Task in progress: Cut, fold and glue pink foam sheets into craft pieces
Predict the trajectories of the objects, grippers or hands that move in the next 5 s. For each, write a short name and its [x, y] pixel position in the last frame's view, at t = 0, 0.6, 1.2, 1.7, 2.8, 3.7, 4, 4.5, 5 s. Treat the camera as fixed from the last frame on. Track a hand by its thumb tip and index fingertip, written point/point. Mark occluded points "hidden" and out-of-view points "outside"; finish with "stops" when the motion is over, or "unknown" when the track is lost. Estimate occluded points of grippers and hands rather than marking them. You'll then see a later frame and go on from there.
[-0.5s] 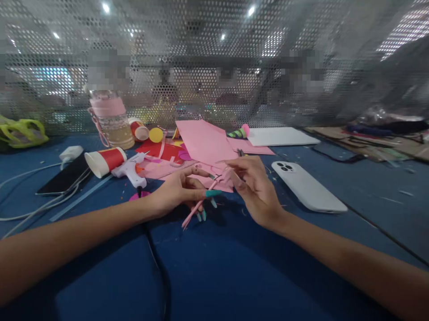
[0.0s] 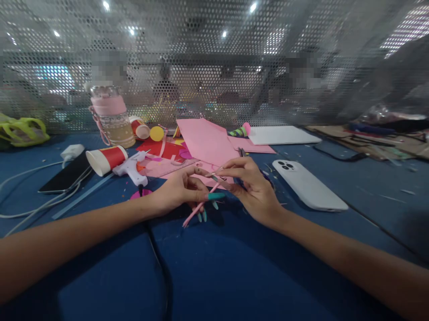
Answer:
thin pink foam strip: [210, 192] [211, 192] [199, 177] [198, 178] [197, 178] [197, 178] [196, 178] [199, 178] [202, 187]
left hand: [214, 197]/[210, 179] [215, 198]/[211, 180] [205, 178]/[197, 146] [203, 178]/[200, 150] [204, 179]/[200, 150] [202, 181]/[200, 150] [202, 179]/[199, 148] [204, 179]/[199, 154] [207, 180]/[201, 161]
right hand: [225, 182]/[215, 176] [224, 183]/[216, 175] [229, 180]/[216, 165] [224, 183]/[212, 165] [222, 185]/[208, 167] [221, 185]/[208, 164] [221, 185]/[208, 164] [222, 186]/[219, 170] [204, 198]/[205, 205]

